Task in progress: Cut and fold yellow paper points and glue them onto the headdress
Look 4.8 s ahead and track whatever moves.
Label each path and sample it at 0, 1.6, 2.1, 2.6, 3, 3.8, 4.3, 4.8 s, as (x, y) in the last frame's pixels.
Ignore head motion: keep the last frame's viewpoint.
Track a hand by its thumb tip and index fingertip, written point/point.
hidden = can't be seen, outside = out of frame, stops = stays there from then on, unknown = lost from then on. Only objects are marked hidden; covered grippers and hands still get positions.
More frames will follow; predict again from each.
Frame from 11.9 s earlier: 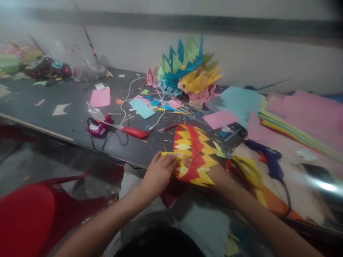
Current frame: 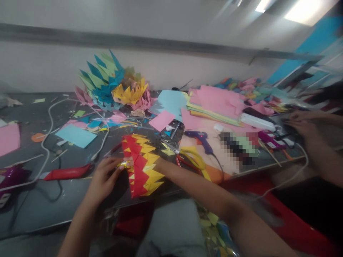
yellow glue stick: (121, 166) (114, 160) (120, 163) (122, 171) (122, 169) (123, 167) (120, 169) (111, 171)
left hand: (122, 166)/(126, 161) (116, 161)/(109, 160) (124, 167)/(115, 166) (124, 174)/(119, 172) (118, 174)/(117, 172) (114, 173)/(119, 170) (109, 162)/(110, 161) (110, 179)/(110, 171)

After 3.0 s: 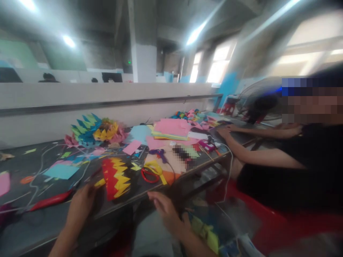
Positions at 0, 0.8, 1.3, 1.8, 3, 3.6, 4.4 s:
yellow glue stick: (99, 184) (99, 183) (97, 184) (90, 184) (114, 195) (119, 189) (116, 192)
left hand: (96, 187)/(95, 189) (92, 187)/(97, 186) (89, 179)/(89, 180) (89, 189)/(89, 186) (106, 199)/(109, 197) (111, 191)/(110, 195) (94, 186)/(91, 189)
right hand: (155, 200)/(148, 196) (142, 233)/(135, 234) (124, 237)/(115, 240) (104, 238)/(97, 244) (117, 198)/(115, 187) (120, 193)/(117, 185) (124, 181)/(121, 178)

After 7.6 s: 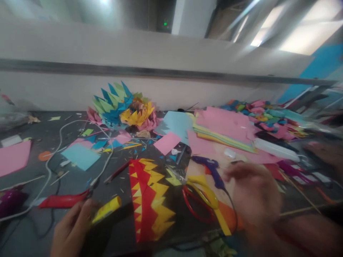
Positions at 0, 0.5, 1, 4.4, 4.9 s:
red and yellow paper headdress: (150, 200) (150, 200) (148, 200) (143, 199) (146, 191)
yellow glue stick: (105, 211) (109, 190) (109, 189) hidden (109, 188)
dark blue hot glue gun: (210, 168) (210, 168) (210, 168) (186, 164) (160, 165)
left hand: (94, 202)/(96, 206) (107, 195)/(103, 187) (99, 200)/(109, 186) (124, 167)/(125, 168) (126, 165)/(125, 169)
right hand: (251, 168)/(236, 164) (181, 215)/(173, 210) (176, 214)/(169, 209) (183, 177)/(189, 168) (162, 177)/(163, 171)

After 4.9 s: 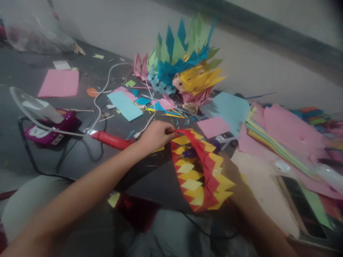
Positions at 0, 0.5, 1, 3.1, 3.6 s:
dark blue hot glue gun: (208, 149) hidden hidden hidden (258, 149)
left hand: (177, 135)/(173, 138) (176, 135)/(173, 138) (175, 135)/(172, 139) (170, 136)/(171, 138) (170, 135)/(171, 137)

